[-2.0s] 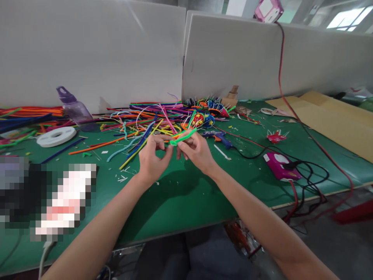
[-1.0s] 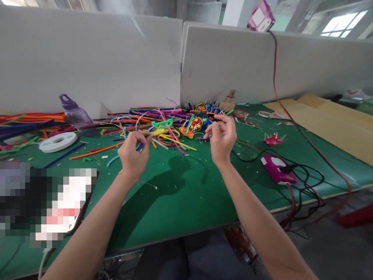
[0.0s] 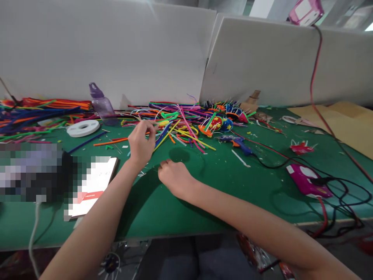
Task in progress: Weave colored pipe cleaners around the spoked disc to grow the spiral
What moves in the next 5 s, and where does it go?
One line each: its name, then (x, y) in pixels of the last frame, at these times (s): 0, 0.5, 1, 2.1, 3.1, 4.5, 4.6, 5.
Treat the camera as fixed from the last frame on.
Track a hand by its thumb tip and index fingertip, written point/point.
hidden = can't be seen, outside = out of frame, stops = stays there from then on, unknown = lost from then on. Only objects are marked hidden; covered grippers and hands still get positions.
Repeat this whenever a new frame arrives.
spoked disc woven with colored pipe cleaners: (164, 123) (169, 126) (176, 130) (178, 134) (179, 136) stops
thin white spoke stick: (189, 154) (194, 142) (186, 141) (187, 142) stops
left hand: (156, 126)/(153, 134) (161, 130)/(159, 137) (169, 135)/(165, 141) (171, 139)/(170, 143) (172, 141)/(172, 145) stops
right hand: (168, 174)/(163, 176) (196, 150)/(196, 151) (190, 151)/(189, 151) (189, 151)/(187, 153) (190, 149)/(189, 154) (191, 147)/(190, 150) stops

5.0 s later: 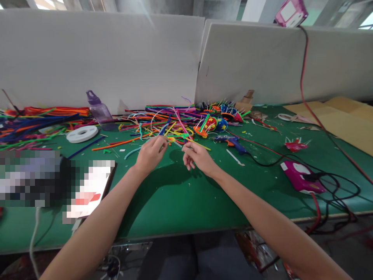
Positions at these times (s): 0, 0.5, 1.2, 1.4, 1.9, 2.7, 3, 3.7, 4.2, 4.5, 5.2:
thin white spoke stick: (179, 144) (179, 144) (180, 145) (180, 145) (182, 148) (185, 153) (187, 154) (187, 152) (179, 145) (179, 143) (185, 139)
left hand: (165, 143)/(165, 148) (166, 143)/(165, 149) (166, 144)/(165, 149) (166, 144)/(165, 149) (166, 144)/(166, 149) (166, 144)/(165, 149) (165, 144)/(165, 149) (165, 144)/(166, 149) (165, 143)/(165, 148) (165, 143)/(164, 148) (163, 136)/(153, 139)
right hand: (181, 148)/(183, 150) (183, 147)/(184, 150) (185, 148)/(184, 154) (184, 148)/(183, 154) (177, 158)/(181, 157) (181, 155)/(181, 159) (182, 155)/(181, 158) (183, 152)/(183, 156) (182, 151)/(182, 154) (186, 146)/(184, 148) (195, 144)/(193, 143)

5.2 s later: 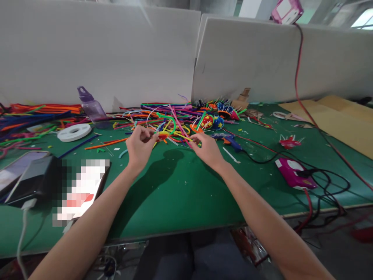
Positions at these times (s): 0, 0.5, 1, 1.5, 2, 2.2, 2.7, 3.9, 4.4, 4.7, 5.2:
spoked disc woven with colored pipe cleaners: (164, 135) (178, 142) (178, 143) (178, 141) (176, 143) (176, 143) (177, 144) (180, 138) (181, 136) (175, 132) (177, 137)
left hand: (158, 135)/(148, 138) (172, 149)/(169, 156) (174, 149)/(171, 155) (178, 142)/(165, 140) (174, 142)/(164, 141) (174, 142)/(164, 140) (177, 143)/(163, 142) (173, 138)/(161, 135) (177, 141)/(174, 144) (171, 137)/(168, 142) (171, 138)/(169, 143)
right hand: (191, 143)/(189, 142) (177, 147)/(178, 145) (178, 148)/(179, 145) (181, 142)/(182, 144) (180, 143)/(181, 145) (180, 143)/(181, 146) (180, 145)/(180, 147) (187, 136)/(188, 139) (188, 134)/(190, 137) (199, 128)/(201, 130) (194, 132)/(197, 139)

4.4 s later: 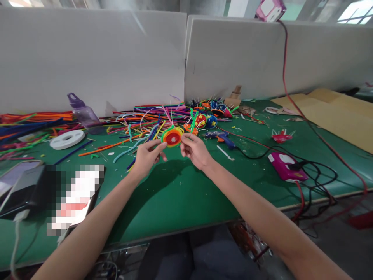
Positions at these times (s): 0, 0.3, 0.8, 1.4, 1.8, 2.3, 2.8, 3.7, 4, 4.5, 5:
spoked disc woven with colored pipe cleaners: (173, 138) (166, 135) (169, 139) (173, 135) (167, 132) (159, 130) (166, 136) (168, 139) (169, 140) (169, 139) (174, 131)
left hand: (168, 143)/(166, 146) (163, 139)/(160, 144) (163, 141)/(161, 145) (160, 139)/(158, 138) (170, 144)/(170, 146) (163, 140)/(161, 145) (169, 144)/(165, 148) (167, 144)/(162, 148) (168, 145)/(160, 150) (168, 144)/(161, 144) (170, 143)/(171, 146)
right hand: (179, 135)/(181, 138) (190, 129)/(192, 131) (186, 133)/(188, 140) (187, 130)/(189, 134) (184, 132)/(184, 137) (179, 137)/(183, 145) (180, 136)/(186, 144) (181, 140)/(185, 145) (179, 142)/(183, 147) (180, 143)/(183, 149) (183, 137)/(184, 143)

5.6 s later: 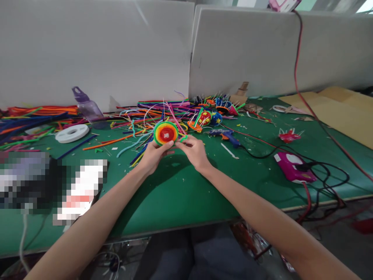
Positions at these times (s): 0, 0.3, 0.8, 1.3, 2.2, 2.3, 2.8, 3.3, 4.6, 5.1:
spoked disc woven with colored pipe cleaners: (166, 134) (164, 133) (167, 135) (167, 136) (164, 134) (163, 135) (160, 132) (163, 136) (156, 132) (157, 133)
left hand: (175, 142)/(175, 140) (174, 141)/(172, 141) (176, 144)/(175, 143) (175, 147)/(171, 145) (170, 147)/(167, 147) (170, 148)/(167, 147) (167, 145)/(164, 144) (168, 148)/(165, 148) (162, 142)/(159, 141) (161, 144)/(159, 144)
right hand: (175, 143)/(176, 147) (176, 141)/(176, 145) (179, 139)/(182, 145) (184, 133)/(186, 138) (184, 139)/(187, 144) (184, 140)/(187, 146) (186, 138)/(183, 132) (187, 138)/(180, 137) (183, 139)/(175, 133) (182, 141)/(179, 145)

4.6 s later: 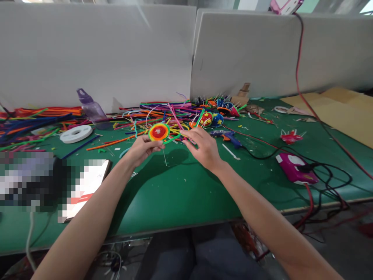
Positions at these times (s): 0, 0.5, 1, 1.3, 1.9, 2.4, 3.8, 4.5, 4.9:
spoked disc woven with colored pipe cleaners: (159, 132) (159, 133) (159, 133) (160, 131) (161, 131) (163, 133) (170, 137) (175, 132) (177, 130)
left hand: (164, 143)/(161, 142) (163, 144)/(161, 144) (165, 145)/(162, 144) (168, 144)/(163, 144) (169, 144)/(164, 142) (170, 146)/(166, 144) (173, 152)/(171, 152) (167, 139)/(166, 136) (174, 141)/(174, 145)
right hand: (185, 140)/(177, 134) (183, 142)/(181, 146) (181, 145)/(186, 149) (184, 144)/(187, 148) (184, 141)/(188, 144) (184, 137)/(188, 145) (176, 147)/(179, 150) (179, 142)/(182, 148) (177, 141)/(180, 148)

